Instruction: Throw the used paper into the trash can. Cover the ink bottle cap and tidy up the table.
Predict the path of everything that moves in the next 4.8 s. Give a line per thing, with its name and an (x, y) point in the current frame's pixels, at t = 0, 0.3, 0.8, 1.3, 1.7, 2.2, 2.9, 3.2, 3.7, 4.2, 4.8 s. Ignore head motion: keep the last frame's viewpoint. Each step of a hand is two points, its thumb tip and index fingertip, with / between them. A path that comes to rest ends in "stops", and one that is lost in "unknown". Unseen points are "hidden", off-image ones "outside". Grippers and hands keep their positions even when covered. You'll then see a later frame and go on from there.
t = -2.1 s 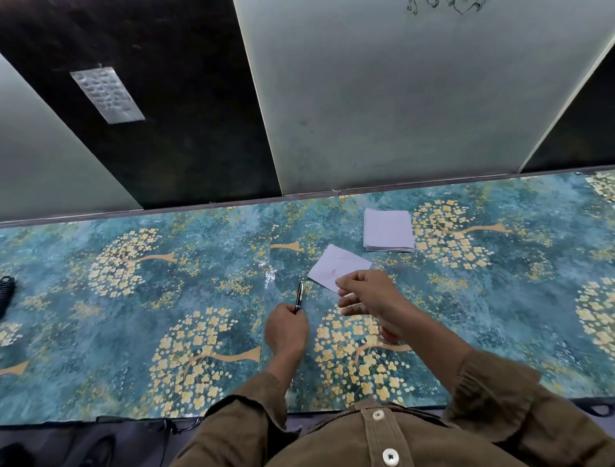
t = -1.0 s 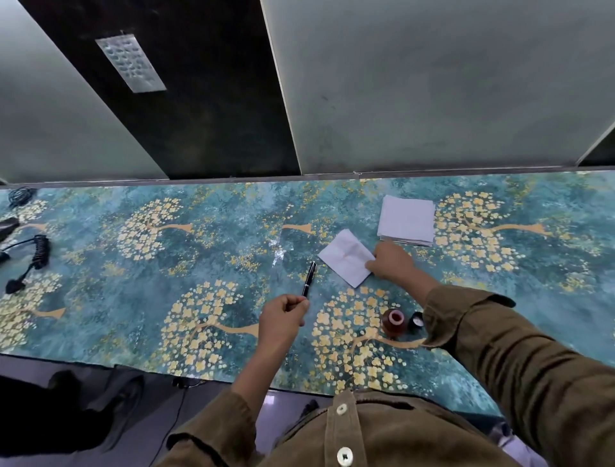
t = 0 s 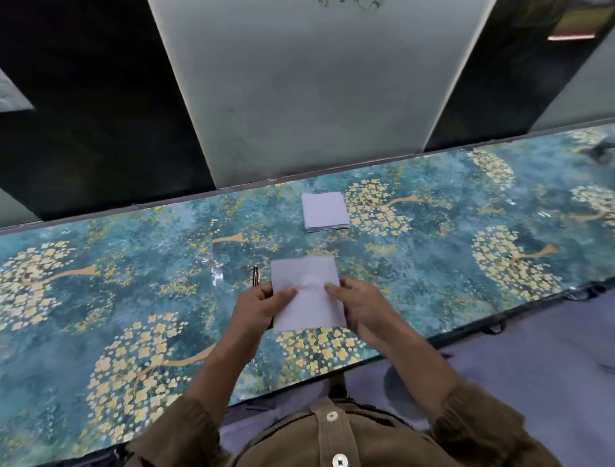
used white paper sheet: (307, 293) (327, 328) (346, 358) (468, 421) (470, 412) (481, 373) hidden hidden hidden hidden hidden
black bottle cap: (359, 287) (359, 287) (359, 287) (359, 287) (359, 287) (359, 287) (359, 287) (359, 287) (363, 293) (356, 283) (347, 284)
left hand: (293, 290)/(297, 291) (304, 317)/(313, 313) (304, 348)/(330, 347) (429, 407)/(443, 396) (454, 394)/(456, 386) (435, 389)/(440, 380) (385, 361)/(388, 354) (364, 327)/(344, 321) (355, 303)/(342, 280) (356, 300)/(345, 281) (350, 299)/(346, 281)
right hand: (323, 286)/(319, 285) (346, 330)/(343, 321) (375, 340)/(359, 347) (490, 437)/(494, 441) (480, 443)/(481, 438) (470, 403)/(468, 404) (442, 346)/(442, 357) (387, 296)/(384, 288) (361, 296)/(351, 281) (356, 292)/(350, 272) (342, 288)/(343, 278)

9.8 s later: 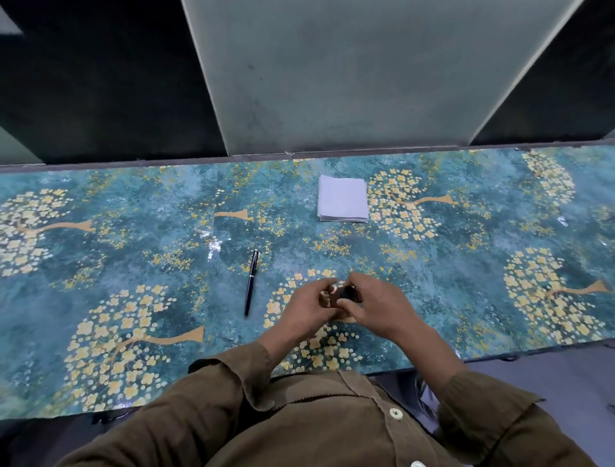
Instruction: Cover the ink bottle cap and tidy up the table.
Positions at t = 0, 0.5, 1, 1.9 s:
red ink bottle: (335, 298) (317, 283) (279, 241) (279, 241)
black bottle cap: (350, 293) (324, 273) (282, 231) (279, 231)
black fountain pen: (251, 282) (251, 270) (247, 235) (247, 246)
left hand: (344, 312)/(339, 283) (262, 272)/(250, 269) (248, 243)/(248, 247) (252, 260)/(243, 255)
right hand: (339, 299)/(348, 288) (316, 285)/(319, 275) (279, 235)/(287, 233) (320, 274)/(322, 266)

